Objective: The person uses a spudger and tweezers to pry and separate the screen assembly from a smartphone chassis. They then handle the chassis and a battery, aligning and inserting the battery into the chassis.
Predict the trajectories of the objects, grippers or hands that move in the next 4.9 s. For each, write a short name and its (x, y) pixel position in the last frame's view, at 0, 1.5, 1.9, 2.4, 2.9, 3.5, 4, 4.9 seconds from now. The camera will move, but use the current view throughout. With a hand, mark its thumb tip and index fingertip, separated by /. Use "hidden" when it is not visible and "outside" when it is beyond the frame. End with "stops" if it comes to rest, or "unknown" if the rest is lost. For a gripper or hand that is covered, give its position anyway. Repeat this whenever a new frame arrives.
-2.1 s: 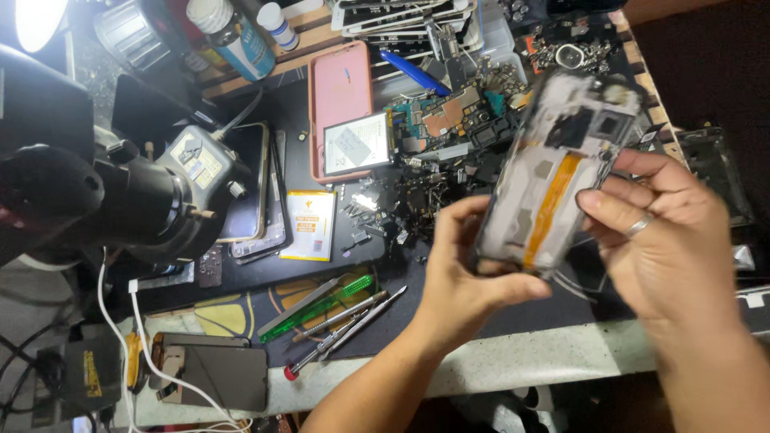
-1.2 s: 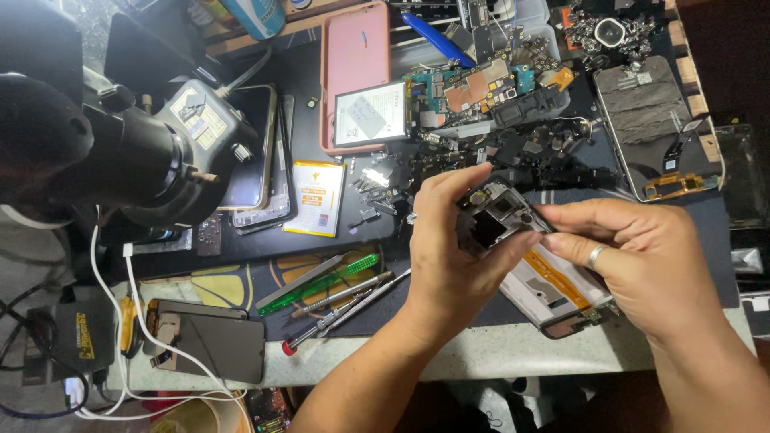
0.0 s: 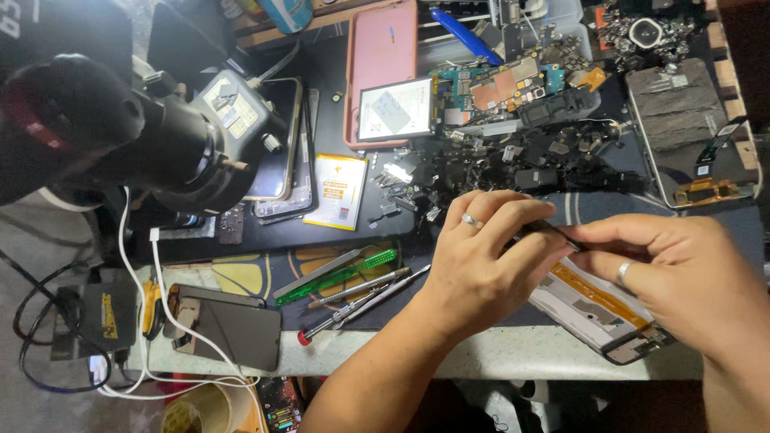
smartphone chassis with orange flex cable: (586, 295) (597, 177) (614, 175) (594, 134) hidden hidden (484, 220) (473, 257)
left hand: (561, 256)/(557, 238) (540, 217)/(495, 155) (564, 251)/(547, 190) (523, 240)/(489, 183) (332, 303)/(332, 288) (451, 353)/(423, 368) (483, 292)/(482, 277) (451, 319)/(435, 279)
right hand: (591, 258)/(572, 237) (649, 176)/(655, 144) (659, 177)/(647, 142) (627, 214)/(610, 190) (616, 220)/(610, 184) (607, 239)/(614, 188) (527, 280)/(522, 230) (500, 283)/(499, 259)

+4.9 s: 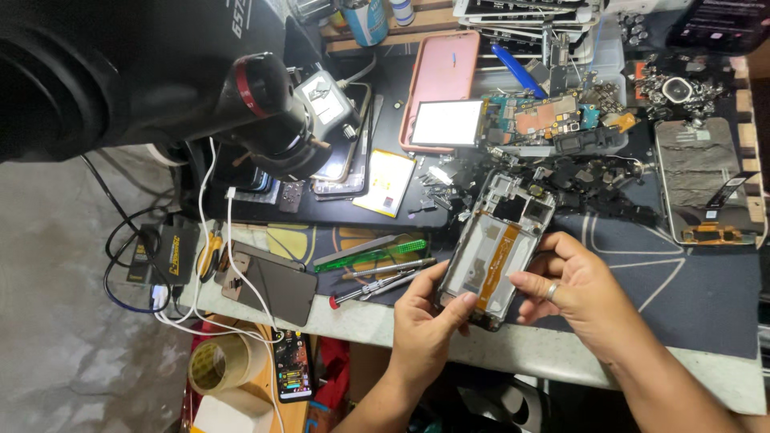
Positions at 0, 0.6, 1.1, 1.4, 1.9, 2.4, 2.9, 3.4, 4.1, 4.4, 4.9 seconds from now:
smartphone chassis with orange flex cable: (498, 249) (553, 269) (558, 280) (561, 279) (560, 281) (556, 280) (530, 243) (528, 241) (578, 219) stops
left hand: (471, 297)/(461, 263) (470, 313)/(483, 297) (475, 330)/(486, 309) (468, 337)/(476, 315) (471, 336)/(479, 318) (488, 336)/(514, 315) (477, 299)/(479, 274) (488, 295)/(490, 267) (444, 127)/(464, 98) (443, 139)/(468, 97) (448, 126)/(457, 92)
right hand: (519, 276)/(520, 257) (547, 300)/(538, 238) (566, 320)/(561, 250) (571, 318)/(563, 255) (566, 321)/(558, 253) (556, 317)/(550, 250) (550, 289)/(557, 243) (552, 265)/(551, 231) (602, 238)/(605, 210) (607, 239)/(608, 208) (600, 240)/(604, 210)

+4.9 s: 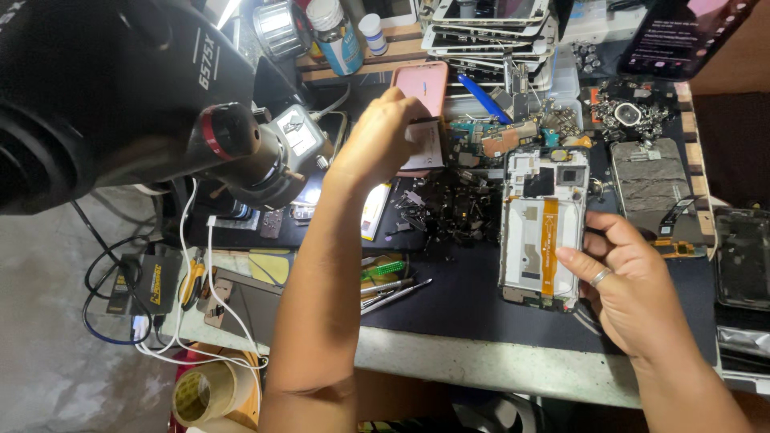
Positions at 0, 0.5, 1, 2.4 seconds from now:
smartphone chassis with orange flex cable: (544, 229) (570, 204) (571, 202) (571, 195)
white phone battery with black edges: (420, 144) (516, 191) (545, 206) (562, 212)
left hand: (420, 147)/(426, 115) (499, 191)/(484, 180) (522, 214)/(516, 196) (533, 221)/(524, 190)
right hand: (566, 252)/(569, 223) (582, 235)/(597, 204) (580, 240)/(588, 210) (593, 236)/(604, 196)

